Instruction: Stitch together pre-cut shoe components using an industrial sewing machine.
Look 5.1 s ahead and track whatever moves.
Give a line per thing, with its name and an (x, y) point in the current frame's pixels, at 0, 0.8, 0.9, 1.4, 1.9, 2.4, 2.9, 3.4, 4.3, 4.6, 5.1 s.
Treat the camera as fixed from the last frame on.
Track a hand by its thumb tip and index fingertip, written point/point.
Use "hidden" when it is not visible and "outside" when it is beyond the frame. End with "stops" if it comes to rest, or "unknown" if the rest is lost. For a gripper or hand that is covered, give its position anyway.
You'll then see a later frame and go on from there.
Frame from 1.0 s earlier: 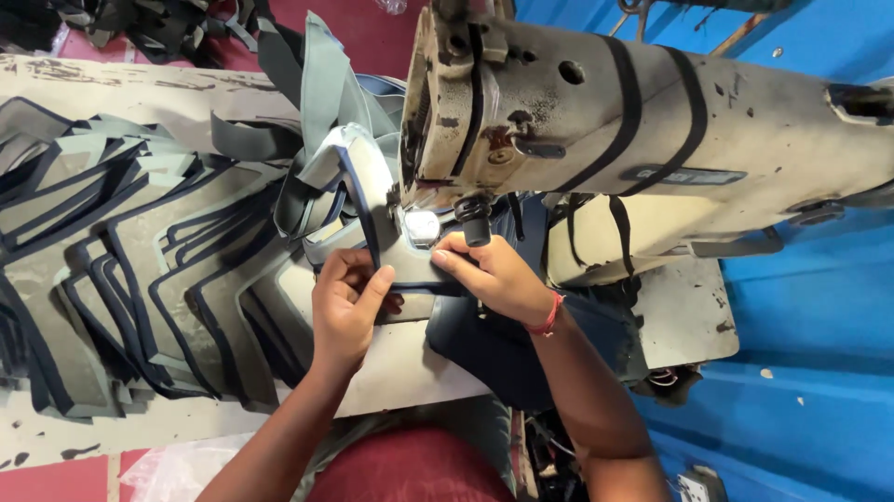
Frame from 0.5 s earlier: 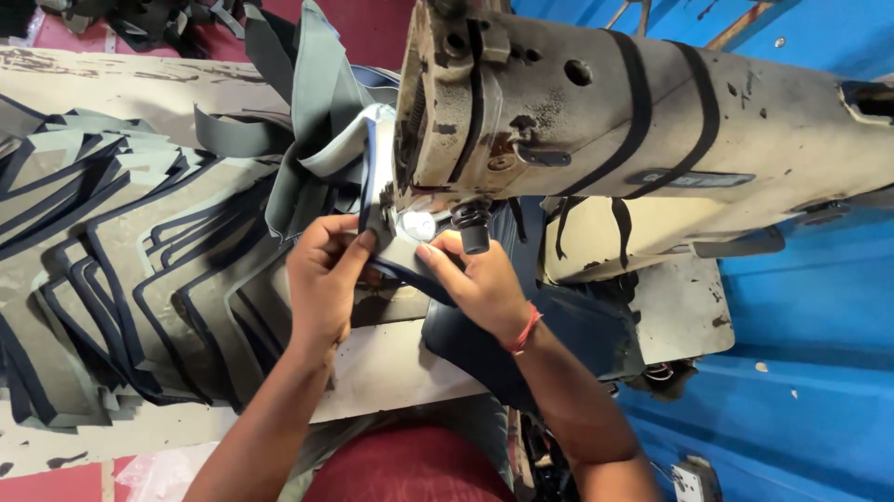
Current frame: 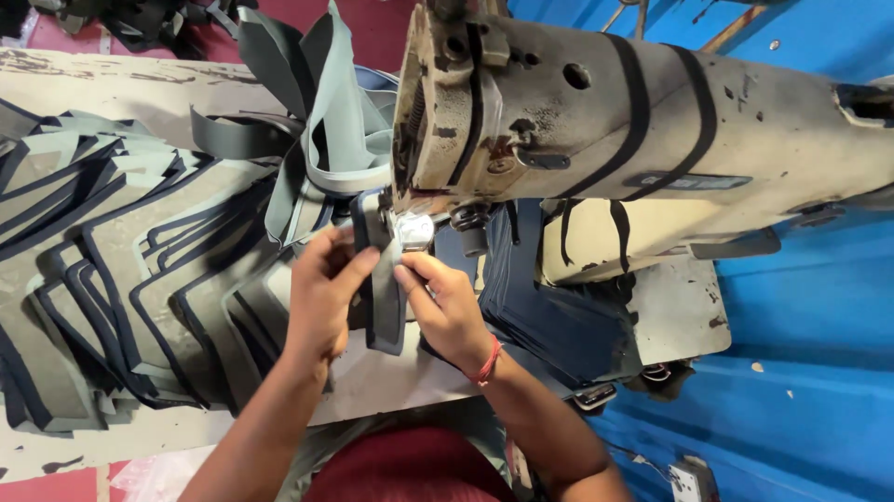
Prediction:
grey shoe panel with navy trim: (380, 258) (363, 196) (360, 176) (347, 148) (322, 176) stops
tangled bunch of grey shoe panels: (319, 112) (319, 112) (319, 112) (319, 112) (294, 85) (315, 81) stops
grey V-shaped panel with navy trim: (14, 119) (14, 119) (14, 119) (14, 119) (14, 119) (14, 119) (14, 119) (14, 119) (5, 135) outside (301, 327)
left hand: (371, 256)/(365, 240) (361, 258)/(365, 257) (359, 242)/(362, 247) (335, 271)/(336, 260) (346, 313)/(346, 299) (331, 315)/(329, 299) outside (23, 219)/outside (10, 166)/outside outside (325, 357)/(311, 317)
right hand: (399, 273)/(397, 268) (401, 274)/(392, 282) (400, 270)/(390, 279) (441, 252)/(434, 247) (395, 165)/(392, 122) (427, 283)/(423, 248) (371, 400)/(366, 379) (356, 375)/(350, 357) (363, 383)/(358, 362) (370, 392)/(362, 373) (448, 356)/(450, 348)

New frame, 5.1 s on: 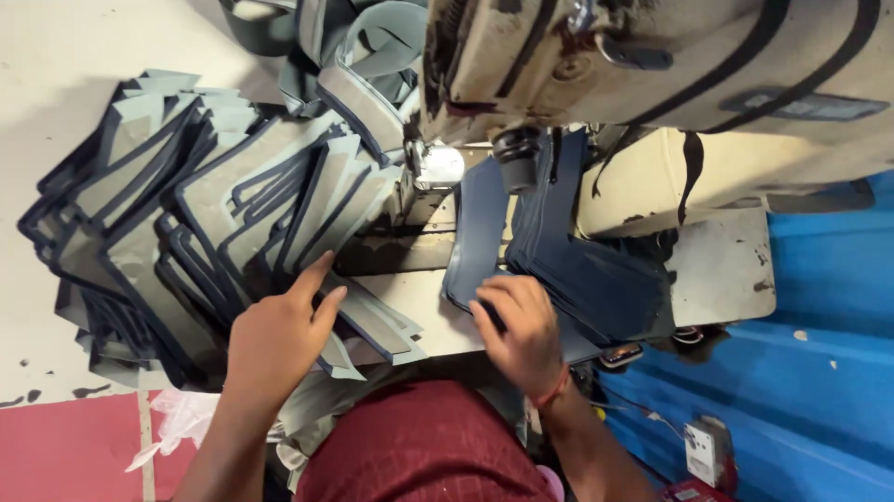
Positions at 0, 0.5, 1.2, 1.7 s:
navy V-shaped shoe panel: (472, 272) (474, 267) (550, 263) (485, 416)
left hand: (343, 298)/(328, 256) (426, 340)/(434, 321) (439, 330)/(448, 309) (448, 450)/(455, 438)
right hand: (477, 304)/(481, 295) (458, 305)/(461, 286) (545, 285)/(554, 282) (361, 340)/(357, 298)

